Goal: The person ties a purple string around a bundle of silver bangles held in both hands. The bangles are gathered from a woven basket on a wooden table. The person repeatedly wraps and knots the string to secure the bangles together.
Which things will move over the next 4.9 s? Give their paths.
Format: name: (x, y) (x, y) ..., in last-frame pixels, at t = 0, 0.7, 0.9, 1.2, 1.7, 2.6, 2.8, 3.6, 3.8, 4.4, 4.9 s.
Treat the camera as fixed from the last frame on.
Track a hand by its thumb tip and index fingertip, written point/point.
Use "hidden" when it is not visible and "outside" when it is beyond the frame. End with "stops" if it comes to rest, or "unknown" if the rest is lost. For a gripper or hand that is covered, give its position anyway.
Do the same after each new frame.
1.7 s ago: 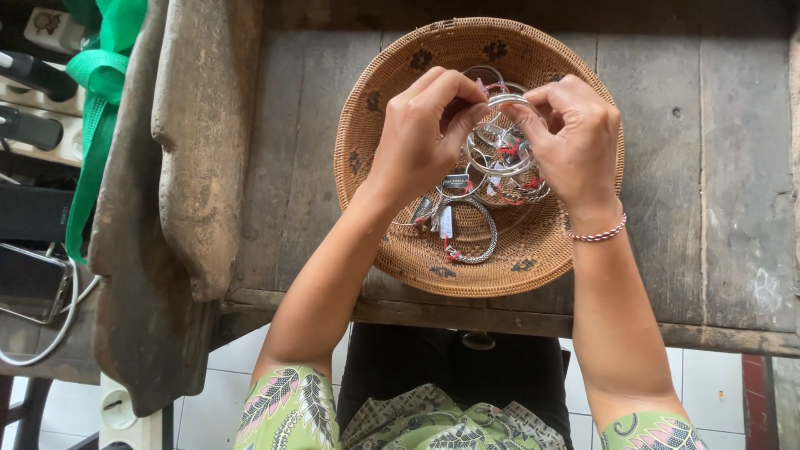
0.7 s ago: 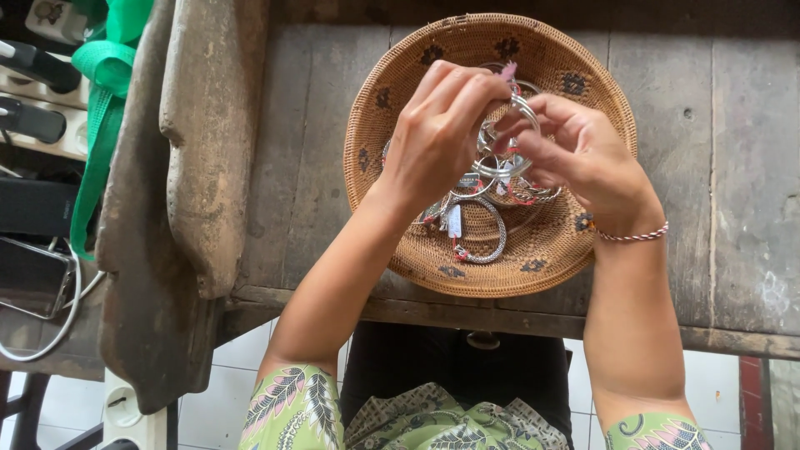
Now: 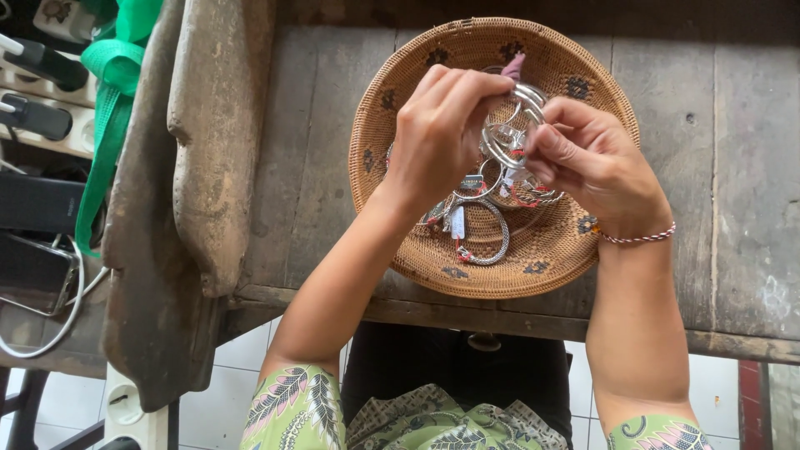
bundle of silver bangles: (515, 127) (531, 94) (522, 100) (513, 117) (530, 110) (518, 121) (515, 123) (520, 119) (525, 122) (526, 129) (536, 112)
purple cloth string: (511, 70) (503, 101) (486, 85) (495, 60) (505, 52) (508, 115) (489, 130) hidden hidden hidden hidden
left hand: (501, 96)/(504, 87) (505, 113)/(497, 99) (490, 93)/(487, 79) (489, 88)/(487, 68) (492, 86)/(502, 68) (500, 134)/(508, 136) (504, 151)/(504, 150) (493, 123)/(497, 117) (511, 113)/(500, 110) (503, 111)/(508, 104) (514, 149)/(516, 144)
right hand: (539, 136)/(539, 141) (550, 147)/(540, 150) (539, 144)/(528, 145) (519, 162)/(521, 80) (551, 133)/(525, 77) (516, 174)/(522, 69) (511, 173)/(517, 73) (514, 167)/(516, 85) (534, 141)/(514, 94) (529, 158)/(522, 97) (529, 148)/(536, 66)

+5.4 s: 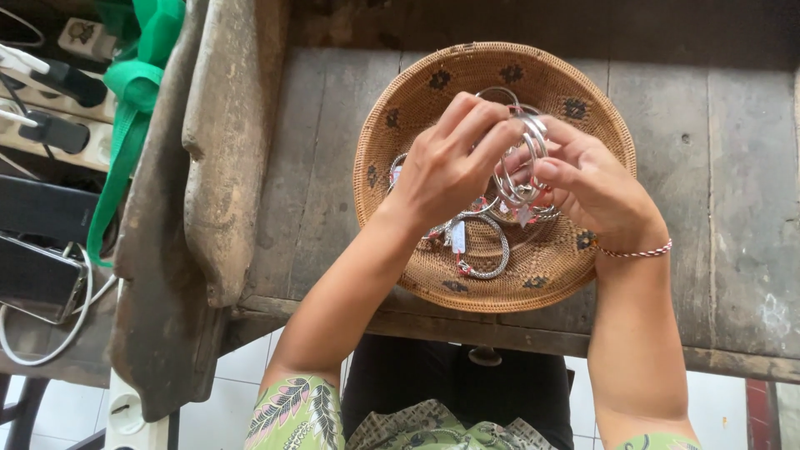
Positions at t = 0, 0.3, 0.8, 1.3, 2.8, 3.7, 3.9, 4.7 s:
bundle of silver bangles: (521, 155) (525, 145) (533, 137) (511, 160) (519, 162) (527, 149) (527, 149) (543, 121)
purple cloth string: hidden (512, 120) (514, 111) (520, 129) (507, 115) (515, 115) (518, 116) (529, 124)
left hand: (503, 125)/(517, 132) (510, 141)/(500, 145) (501, 122)/(503, 120) (509, 127)/(512, 126) (497, 110)/(494, 117) (513, 130)/(513, 133) (508, 158)/(514, 152) (521, 140)/(524, 135)
right hand: (535, 165)/(509, 132) (531, 167)/(514, 104) (531, 147)/(533, 90) (506, 200)/(509, 111) (518, 220)/(529, 98) (522, 201)/(528, 105) (517, 205)/(529, 107) (523, 172)/(555, 78)

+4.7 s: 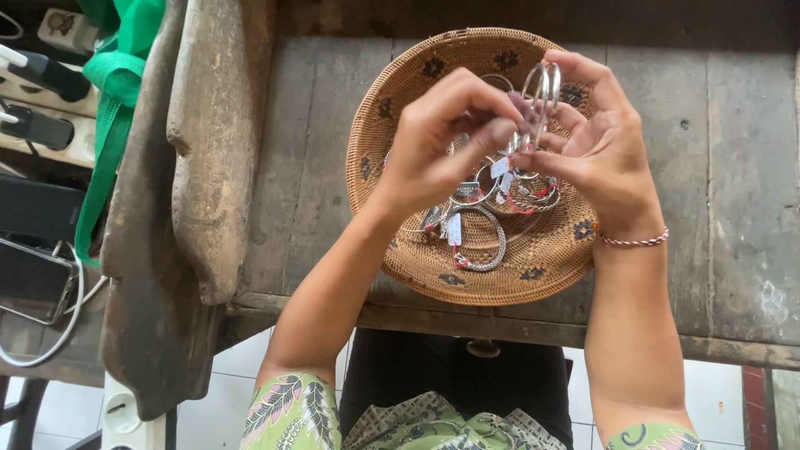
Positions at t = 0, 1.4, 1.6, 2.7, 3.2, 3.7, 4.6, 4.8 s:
bundle of silver bangles: (536, 108) (511, 156) (512, 157) (516, 141) (521, 135) (516, 148) stops
purple cloth string: (521, 110) (498, 99) (500, 103) (498, 145) (495, 122) (499, 125) (504, 131) (500, 142)
left hand: (514, 127)/(517, 122) (489, 94)/(496, 99) (492, 102)/(497, 106) (500, 167)/(505, 166) (518, 128)/(517, 118) (511, 130)/(499, 128) (515, 134)/(512, 134) (507, 127)/(500, 131)
right hand: (517, 161)/(549, 63) (520, 206)/(523, 102) (523, 209)/(525, 106) (512, 188)/(512, 99) (527, 163)/(517, 90) (523, 167)/(508, 103) (528, 168)/(514, 106) (518, 180)/(514, 107)

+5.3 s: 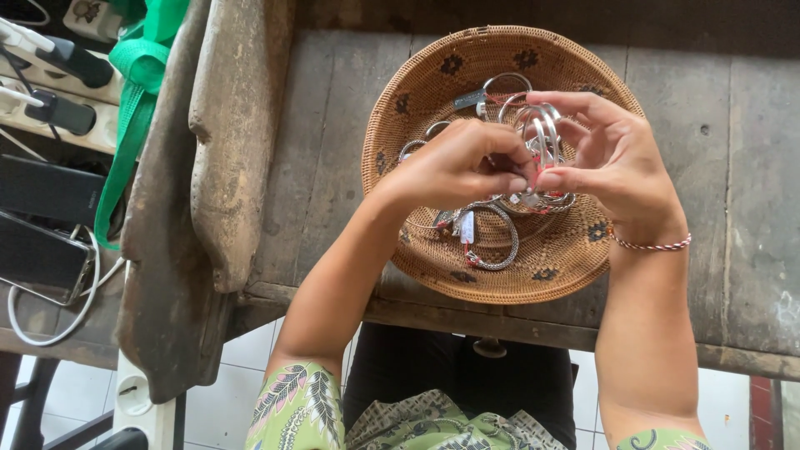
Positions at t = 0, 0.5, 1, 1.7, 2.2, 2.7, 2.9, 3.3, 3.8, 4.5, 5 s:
bundle of silver bangles: (541, 144) (541, 141) (545, 138) (541, 145) (539, 150) (538, 154) (537, 157) (537, 144) (548, 144) (559, 147) (559, 145)
purple cloth string: (510, 162) (541, 113) (532, 123) (531, 117) (542, 101) hidden hidden hidden (538, 136) (533, 153) (530, 163)
left hand: (525, 192)/(530, 185) (533, 128)/(531, 116) (529, 134)/(528, 123) (531, 131)/(529, 124) (519, 112)/(522, 105) (558, 142)/(542, 125) (539, 119)/(534, 124) (523, 146)/(525, 142) (535, 134)/(524, 131) (532, 117)/(530, 128) (540, 182)/(547, 173)
right hand: (540, 182)/(537, 101) (533, 182)/(538, 99) (533, 186)/(543, 97) (531, 194)/(546, 106) (531, 194)/(537, 114) (562, 156)/(534, 124) (562, 155)/(534, 128) (534, 176)/(536, 98) (560, 150)/(544, 103) (581, 126)/(547, 118) (575, 133)/(553, 114)

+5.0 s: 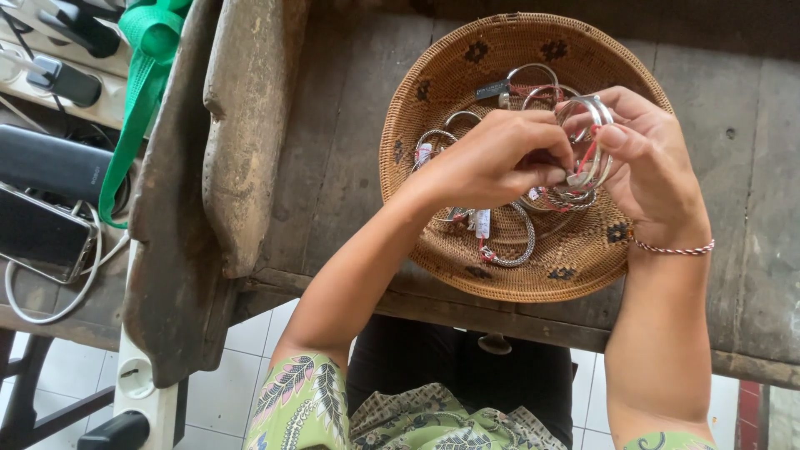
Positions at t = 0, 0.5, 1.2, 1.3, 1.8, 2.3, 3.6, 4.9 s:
left hand: (559, 180)/(567, 170) (558, 114)/(559, 116) (542, 156)/(542, 160) (541, 163)/(544, 165) (547, 171)/(550, 157) (572, 115)/(558, 118) (567, 116)/(555, 121) (526, 133)/(550, 122)
right hand: (600, 131)/(576, 110) (607, 113)/(563, 139) (574, 147)/(565, 109) (572, 150)/(562, 108) (585, 138)/(569, 103) (605, 117)/(562, 134) (596, 113)/(568, 136) (584, 126)/(557, 123)

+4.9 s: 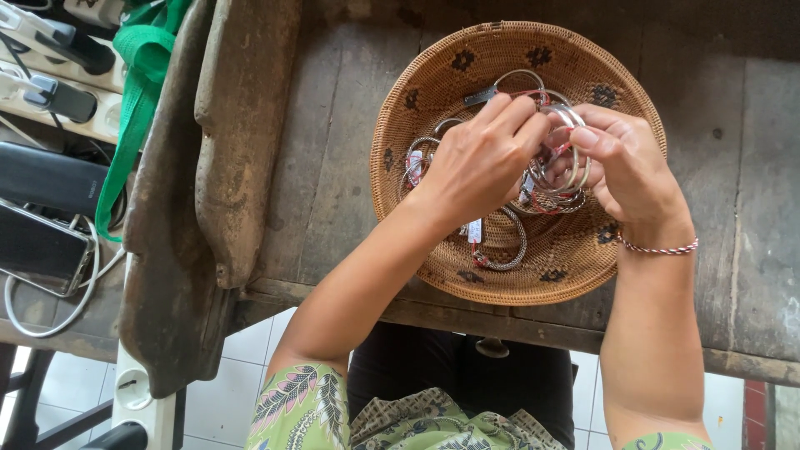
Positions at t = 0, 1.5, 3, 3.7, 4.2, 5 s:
purple cloth string: (542, 153) hidden (552, 152) (554, 145) stops
left hand: (516, 138)/(539, 126) (557, 138)/(560, 122) (512, 151)/(536, 137) (526, 153)/(532, 148) (529, 146)/(533, 143) (535, 158)/(534, 152)

